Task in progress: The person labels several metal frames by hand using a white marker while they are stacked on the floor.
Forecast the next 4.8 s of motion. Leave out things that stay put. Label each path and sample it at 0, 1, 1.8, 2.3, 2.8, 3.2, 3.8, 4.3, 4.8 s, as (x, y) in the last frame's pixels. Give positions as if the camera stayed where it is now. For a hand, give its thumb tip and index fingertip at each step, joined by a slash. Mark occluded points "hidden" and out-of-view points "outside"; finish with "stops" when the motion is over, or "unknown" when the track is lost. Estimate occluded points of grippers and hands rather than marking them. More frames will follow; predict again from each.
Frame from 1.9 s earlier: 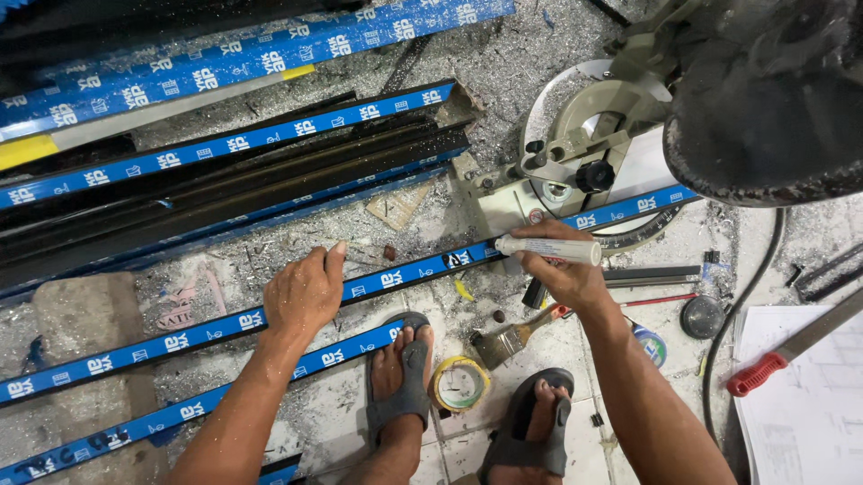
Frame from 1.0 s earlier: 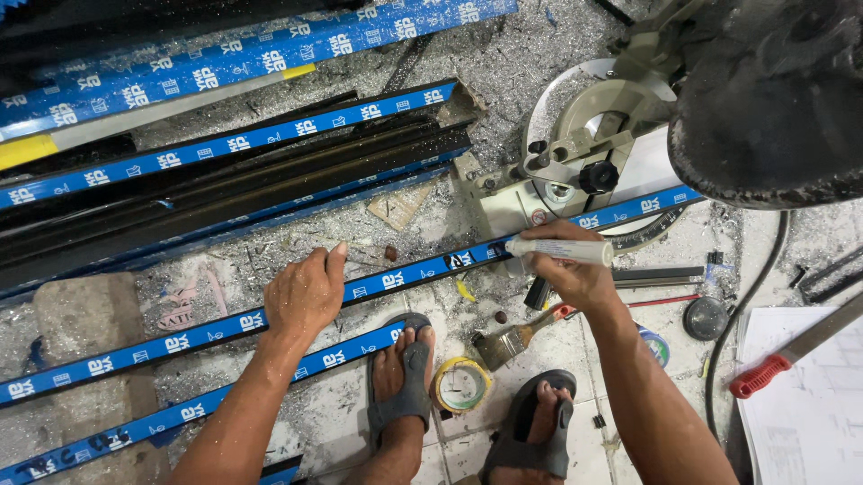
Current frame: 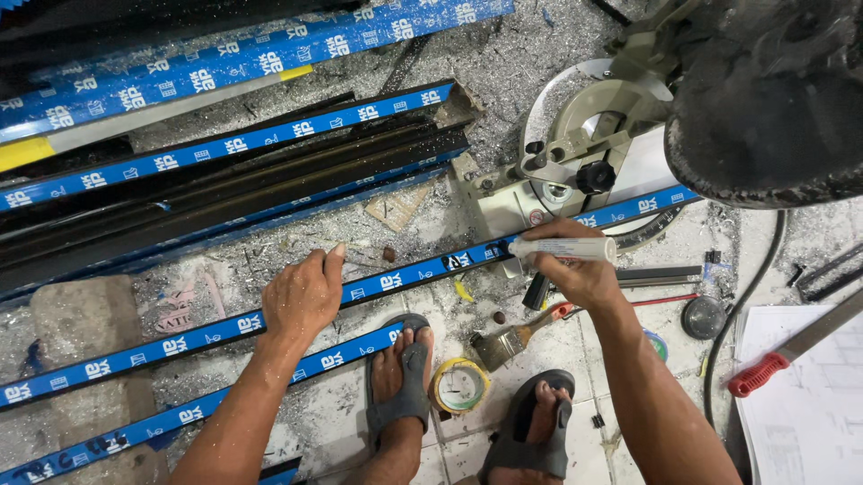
white marker: (561, 249) (586, 242) (594, 237) (594, 238) (602, 234) (606, 237) (619, 233) (618, 233) (622, 281)
left hand: (335, 248)/(329, 273) (337, 250)/(328, 275) (314, 259)/(303, 288) (313, 258)/(302, 287) (313, 257)/(304, 284) (311, 256)/(304, 284) (311, 255)/(304, 283) (313, 256)/(303, 283) (453, 327)/(448, 303)
right hand: (529, 254)/(525, 235) (551, 247)/(545, 232) (560, 245)/(556, 227) (559, 246)/(554, 229) (565, 241)/(562, 224) (569, 246)/(564, 230) (582, 242)/(578, 224) (585, 242)/(577, 227) (575, 273)/(583, 270)

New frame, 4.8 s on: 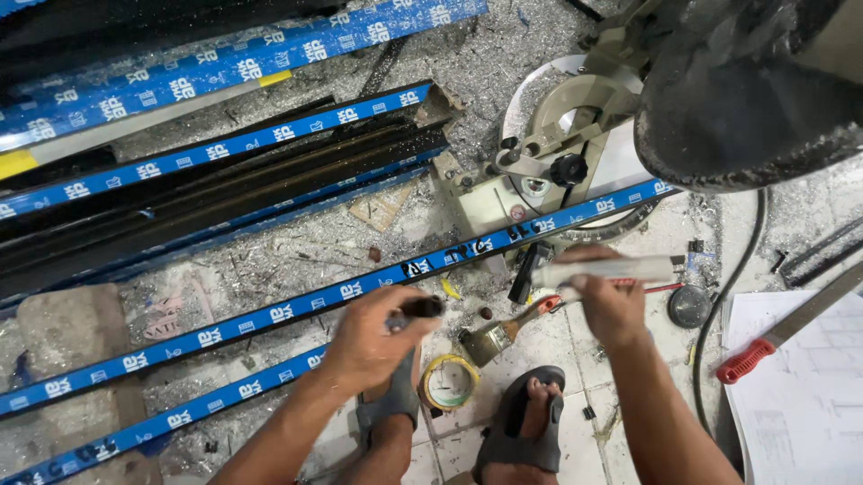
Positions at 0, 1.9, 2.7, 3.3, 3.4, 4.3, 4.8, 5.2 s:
white marker: (601, 272) hidden (338, 382) (282, 383) (274, 385) (298, 434) (317, 450) outside
black marker cap: (422, 307) hidden (311, 329) (247, 338) (240, 338) (237, 403) (248, 414) outside
short blue-taped metal frame: (321, 300) (73, 430) outside outside outside outside stops
short blue-taped metal frame: (169, 420) (169, 420) outside outside outside (7, 466) stops
left hand: (434, 322)/(430, 299) outside/(43, 461) outside outside outside outside outside outside
right hand: (554, 266)/(564, 263) (546, 213)/(537, 185) (328, 387)/(317, 362) (277, 404)/(252, 370) (274, 408)/(247, 374) (305, 455)/(261, 437) (299, 472)/(279, 433) outside

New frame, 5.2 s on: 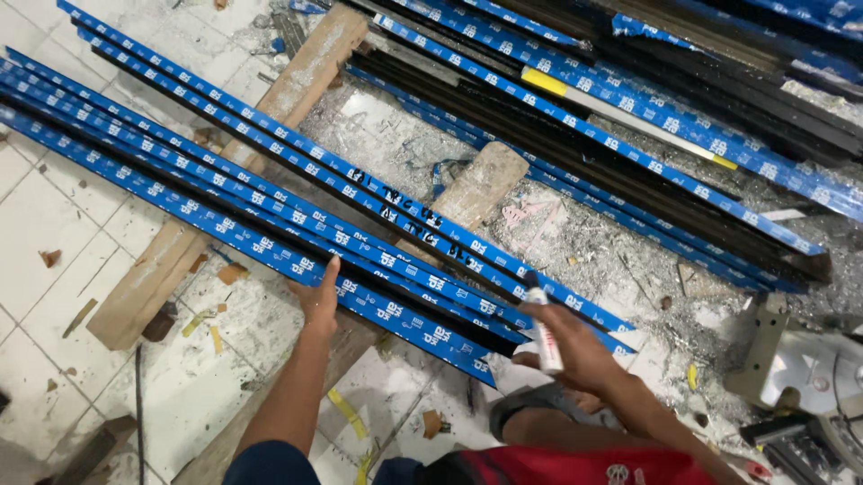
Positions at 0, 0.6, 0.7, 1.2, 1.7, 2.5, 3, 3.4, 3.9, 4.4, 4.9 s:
white marker: (545, 331) (500, 324) (499, 324) (573, 344) (694, 411) (758, 430) (819, 468) (768, 444) (732, 432) (724, 433) (653, 393)
black marker cap: (531, 280) (491, 276) (490, 275) (566, 290) (698, 353) (769, 387) (830, 426) (788, 406) (738, 382) (736, 383) (686, 362)
long wide blue-taped metal frame: (256, 201) (267, 202) (267, 202) (306, 214) (371, 251) (401, 270) (419, 282) (414, 275) (445, 306) (464, 316) (470, 300)
long blue and black metal frame: (236, 234) (251, 239) (250, 239) (292, 248) (353, 288) (379, 308) (401, 320) (435, 340) stops
left hand: (345, 260)/(289, 280) (302, 252)/(316, 260) (302, 252)/(312, 267) (367, 261)/(370, 291) (446, 315)/(474, 312) (413, 312)/(443, 304) (468, 345)/(492, 335) (472, 353)/(470, 375) (448, 308)/(433, 282) (436, 310)/(422, 282) (446, 300)/(421, 281)
right hand: (521, 364)/(521, 309) (490, 349)/(477, 308) (489, 351)/(477, 307) (572, 379)/(554, 328) (723, 453)/(671, 391) (719, 449)/(740, 405) (774, 482)/(802, 437) (725, 469)/(752, 416) (700, 433)/(714, 407) (684, 436)/(710, 406) (619, 392)/(649, 367)

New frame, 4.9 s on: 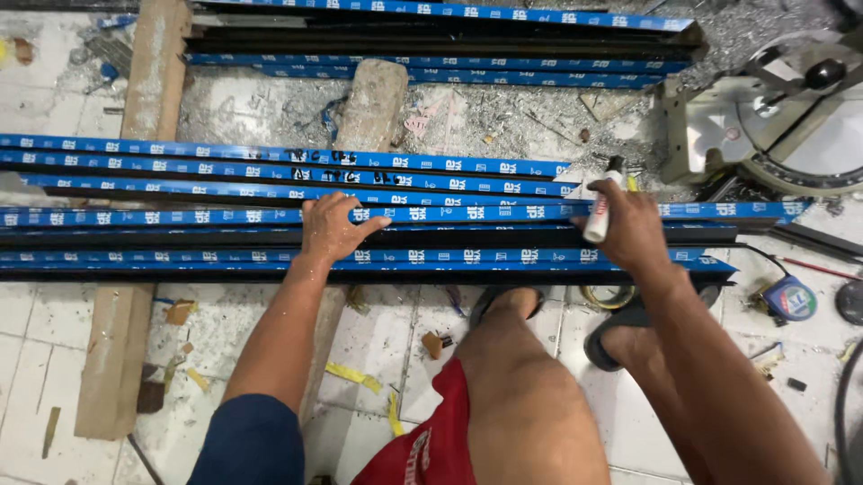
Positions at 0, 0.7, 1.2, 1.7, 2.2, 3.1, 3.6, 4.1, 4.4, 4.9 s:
white marker: (603, 207) (567, 210) (511, 256) (567, 214) (461, 209) (463, 211) (470, 214) (483, 214) (500, 211) (520, 214)
black marker cap: (616, 164) (573, 161) (435, 263) (339, 250) (325, 185) (331, 186) stops
long wide blue-taped metal frame: (411, 214) (409, 215) (394, 221) stops
left hand: (385, 221)/(356, 218) (385, 218)/(359, 214) (446, 272)/(440, 270) (332, 252)/(336, 275) (333, 180)/(324, 203) (336, 180)/(328, 203) stops
right hand: (575, 224)/(589, 187) (543, 223)/(551, 185) (499, 257)/(482, 257) (545, 218)/(538, 202) (439, 211)/(435, 195) (440, 213)/(437, 203) (446, 212)/(446, 203) (456, 212)/(456, 203) (475, 207)/(474, 202) (494, 213)/(493, 204)

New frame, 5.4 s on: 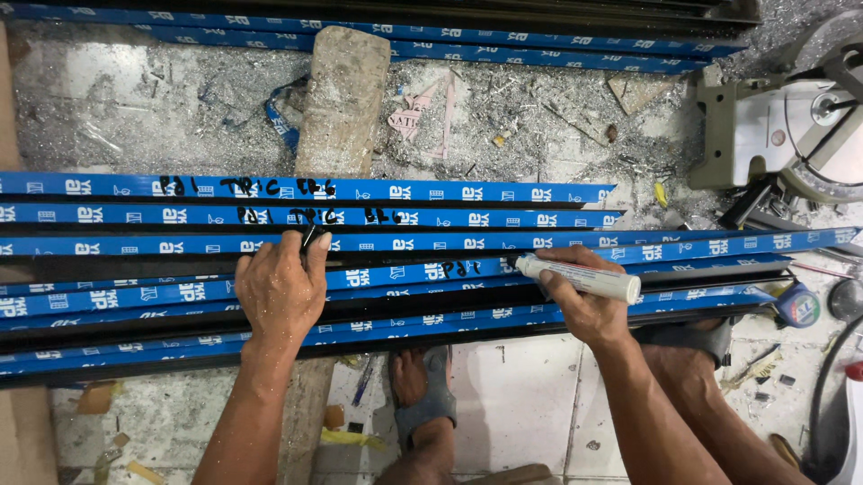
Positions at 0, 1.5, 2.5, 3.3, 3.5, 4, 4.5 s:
white marker: (577, 276) (600, 280) (628, 279) (601, 262) (522, 234) (493, 191) (510, 153)
black marker cap: (311, 237) (312, 237) (312, 238) (309, 236) (248, 226) (162, 222) (203, 192)
short blue-taped metal frame: (256, 187) (256, 187) (256, 187) (256, 187) (256, 187) (256, 187) (243, 165)
short blue-taped metal frame: (260, 216) (260, 216) (260, 216) (260, 216) (260, 216) (235, 216) (246, 192)
left hand: (323, 234)/(305, 255) (323, 234)/(305, 256) (322, 233)/(303, 257) (323, 238)/(301, 252) (263, 227)/(247, 247) (181, 216)/(159, 244) (214, 192)/(197, 214)
right hand: (542, 271)/(536, 256) (566, 278)/(560, 265) (591, 272)/(587, 259) (565, 260)/(564, 241) (491, 241)/(486, 219) (470, 235)/(472, 172) (501, 182)/(492, 136)

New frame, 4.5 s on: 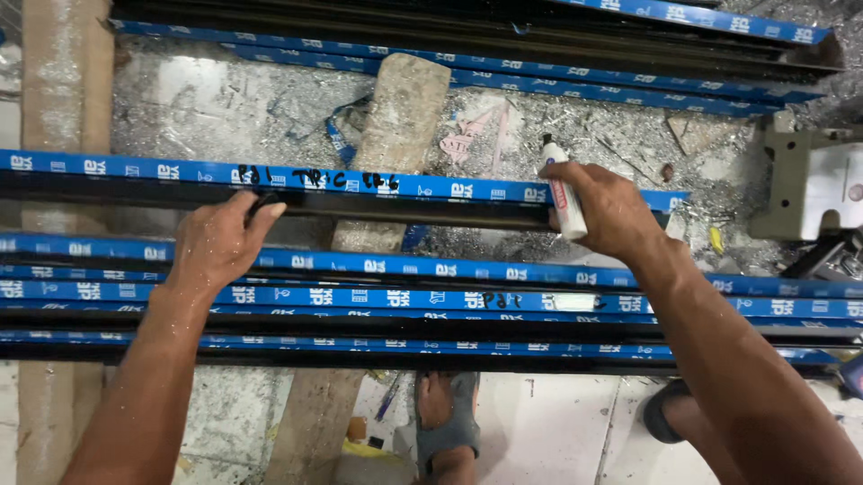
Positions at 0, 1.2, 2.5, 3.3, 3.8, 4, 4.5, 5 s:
white marker: (562, 190) (591, 269) (525, 225) (633, 248) (571, 257) (567, 256) (565, 257) (582, 259)
black marker cap: (264, 201) hidden hidden (336, 225) (342, 229) stops
long blue-taped metal frame: (418, 267) (418, 267) (469, 234) (462, 246) (447, 248) stops
left hand: (274, 203)/(256, 221) (309, 186)/(295, 215) (211, 162)/(205, 223) (347, 228)/(326, 232) (348, 232)/(331, 250) stops
right hand: (550, 218)/(546, 171) (562, 295)/(573, 243) (530, 235)/(510, 206) (596, 257)/(615, 226) (538, 261)/(535, 239) (534, 259)/(533, 239) (536, 258)/(533, 242) (554, 260)/(552, 245)

